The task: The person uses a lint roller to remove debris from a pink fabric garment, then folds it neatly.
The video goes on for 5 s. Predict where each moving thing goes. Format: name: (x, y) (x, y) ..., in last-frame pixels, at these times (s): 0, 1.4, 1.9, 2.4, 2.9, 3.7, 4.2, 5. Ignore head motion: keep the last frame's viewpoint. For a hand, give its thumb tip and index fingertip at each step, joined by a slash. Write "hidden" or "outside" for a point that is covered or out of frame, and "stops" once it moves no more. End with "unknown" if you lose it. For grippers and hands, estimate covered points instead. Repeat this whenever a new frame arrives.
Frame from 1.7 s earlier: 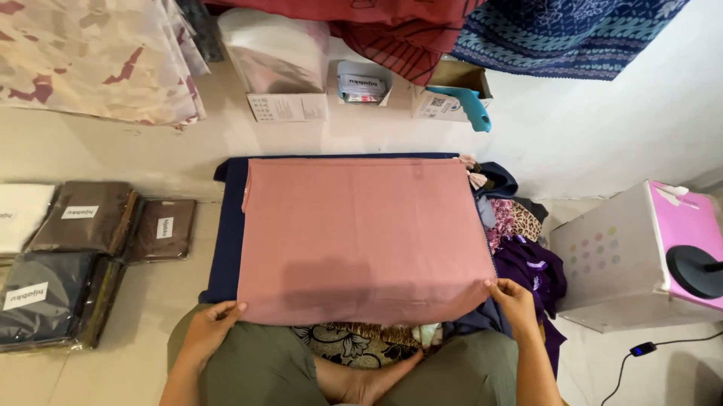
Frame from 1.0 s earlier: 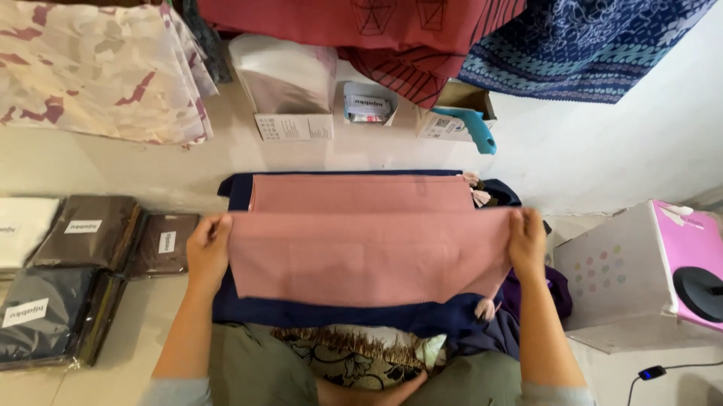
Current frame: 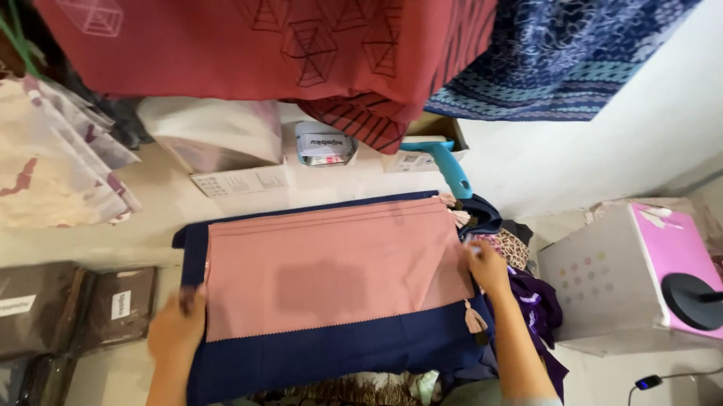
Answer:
blue lint roller: (442, 159) (442, 159) (442, 159) (442, 159) (442, 159) (442, 159) (435, 145) (242, 249)
left hand: (202, 286)/(190, 291) (257, 305)/(240, 277) (257, 306)/(240, 278) (257, 304)/(240, 277) (258, 304)/(241, 277) (261, 303)/(244, 273) (249, 300)/(229, 275) (229, 307)/(213, 278)
right hand: (466, 246)/(468, 246) (432, 256)/(437, 256) (454, 260)/(469, 257) (457, 280)/(463, 286) (466, 276)/(472, 285) (454, 256)/(472, 239) (446, 162)/(452, 144) (260, 274)/(257, 252)

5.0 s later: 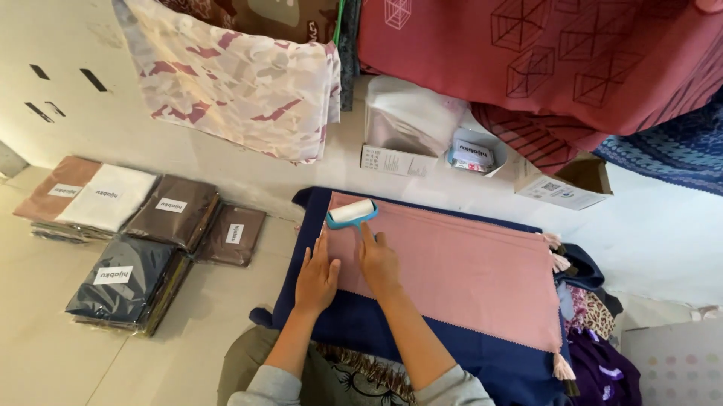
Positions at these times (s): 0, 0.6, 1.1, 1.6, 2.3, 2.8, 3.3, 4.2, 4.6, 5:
blue lint roller: (355, 218) (417, 262) (428, 294) (451, 237) (497, 305) (507, 279) (538, 290) (575, 328) (609, 186) (591, 201)
left hand: (339, 260)/(327, 232) (350, 263)/(334, 237) (350, 264)/(334, 237) (347, 265)/(332, 238) (345, 265)/(331, 238) (344, 268)/(329, 240) (342, 266)/(326, 238) (340, 268)/(324, 239) (339, 268)/(325, 239) (329, 274)/(325, 250)
right hand: (361, 243)/(365, 225) (421, 299)/(425, 274) (428, 335)/(436, 310) (450, 271)/(459, 250) (493, 345)/(505, 322) (508, 315)/(517, 295) (535, 327)/(547, 307) (589, 370)/(599, 346) (622, 231)/(626, 210) (588, 300)/(593, 273)

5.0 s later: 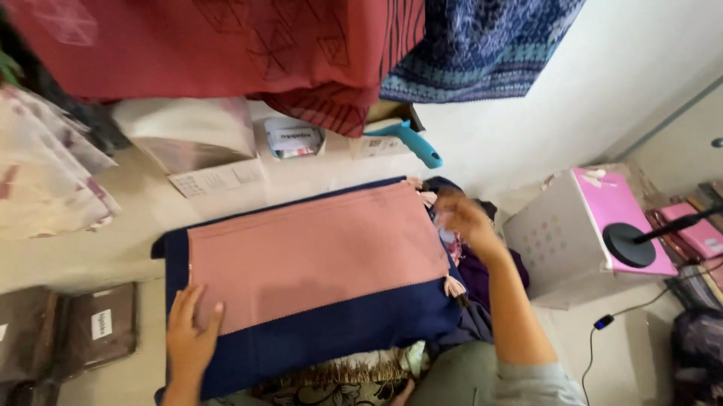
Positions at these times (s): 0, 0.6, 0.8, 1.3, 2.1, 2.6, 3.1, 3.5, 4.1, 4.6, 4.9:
left hand: (218, 310)/(203, 289) (199, 315)/(203, 314) (202, 306)/(203, 304) (205, 324)/(204, 312) (204, 325)/(206, 319) (199, 338)/(213, 323) (186, 324)/(192, 319) (154, 336)/(160, 330) (191, 236)/(189, 239) (187, 239)/(187, 236) (160, 265)/(163, 262)
right hand: (447, 220)/(444, 196) (442, 263)/(435, 262) (437, 252)/(432, 252) (448, 249)/(437, 247) (442, 267)/(437, 263) (447, 265)/(442, 261) (458, 264)/(456, 266) (471, 247)/(467, 246) (408, 186)/(413, 186) (407, 193)/(410, 187) (439, 208)/(443, 201)

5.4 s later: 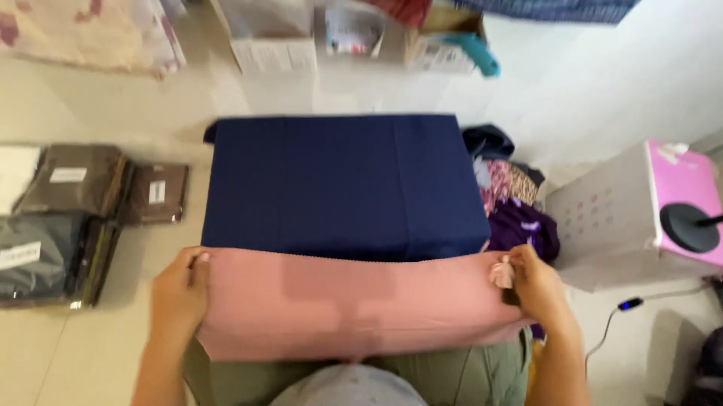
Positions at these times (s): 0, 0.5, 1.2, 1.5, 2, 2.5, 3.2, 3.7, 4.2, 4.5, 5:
pink scarf with tassels: (359, 307) (360, 328) (349, 237) (344, 174) (340, 183) (341, 176) (348, 196) stops
blue lint roller: (472, 48) (472, 48) (472, 48) (472, 48) (472, 48) (472, 48) (472, 48) (472, 48) (472, 48) (463, 36) (315, 223)
left hand: (202, 259)/(210, 256) (235, 277)/(234, 276) (179, 177)/(181, 175) (211, 98)/(210, 100) (241, 130)/(237, 137) (259, 164)/(255, 146) (261, 178)/(251, 155) (262, 215)/(252, 188) (259, 215)/(245, 186) (242, 208)/(235, 186) (229, 211)/(227, 184)
right hand: (514, 266)/(512, 258) (483, 279)/(486, 278) (546, 169)/(544, 165) (488, 104)/(488, 103) (445, 132)/(450, 133) (436, 142)/(432, 139) (440, 153)/(451, 135) (435, 216)/(446, 189) (517, 87)/(512, 86) (479, 51)/(481, 36) (338, 255)/(334, 228)

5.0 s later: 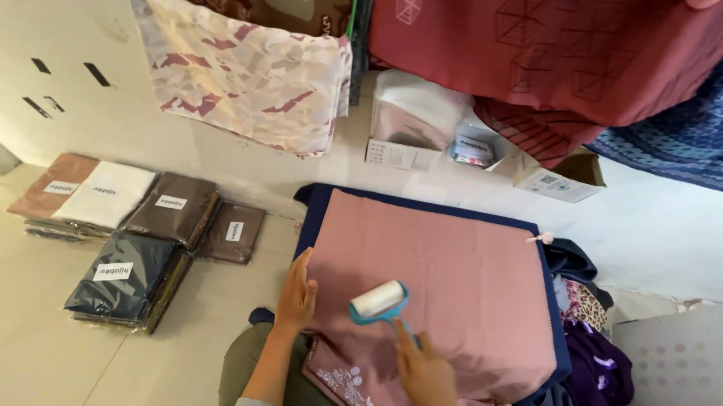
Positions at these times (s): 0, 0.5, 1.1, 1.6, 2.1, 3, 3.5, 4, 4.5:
blue lint roller: (382, 307) (327, 210) (402, 275) (401, 258) (436, 265) (482, 300) (483, 271) (532, 287) (535, 287)
left hand: (313, 283)/(311, 250) (318, 282)/(308, 252) (335, 284)/(324, 256) (333, 284)/(323, 257) stops
right hand: (399, 348)/(400, 317) (340, 233)/(336, 215) (405, 319)/(411, 290) (406, 300)/(410, 274) (438, 304)/(444, 280) (483, 342)/(492, 316) (486, 307)/(494, 283) (531, 323)/(542, 302) (536, 321)/(544, 301)

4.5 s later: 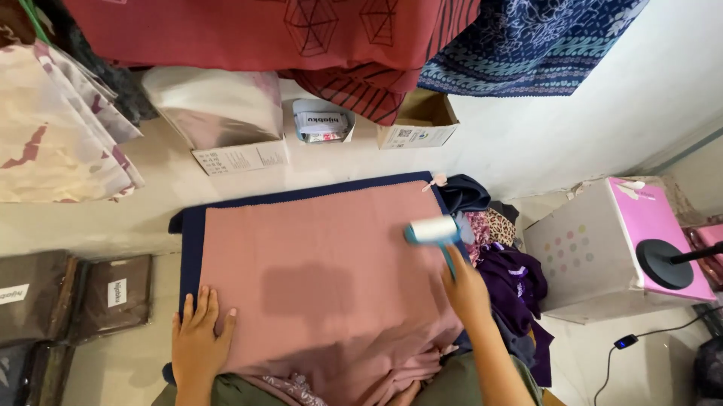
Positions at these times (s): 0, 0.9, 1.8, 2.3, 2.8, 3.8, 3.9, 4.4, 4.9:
pink scarf with tassels: (328, 286) (328, 286) (328, 286) (328, 286) (333, 291) (345, 314) (341, 303) (328, 275) (323, 274)
blue lint roller: (436, 236) (303, 327) (457, 132) (439, 133) stops
left hand: (233, 314)/(213, 289) (241, 313)/(232, 293) (237, 318)/(227, 295) (170, 338)/(183, 331) (200, 385)/(196, 380) (156, 293)/(165, 295) (153, 253)/(159, 254) (198, 216)/(194, 220) (201, 223)/(193, 223)
right hand: (445, 268)/(447, 246) (337, 329)/(318, 321) (485, 179)/(485, 144) (484, 220)/(466, 221) (466, 314)/(464, 308) (492, 220)/(493, 231) (482, 189)/(481, 199) (426, 181)/(431, 188) (423, 188)/(433, 183)

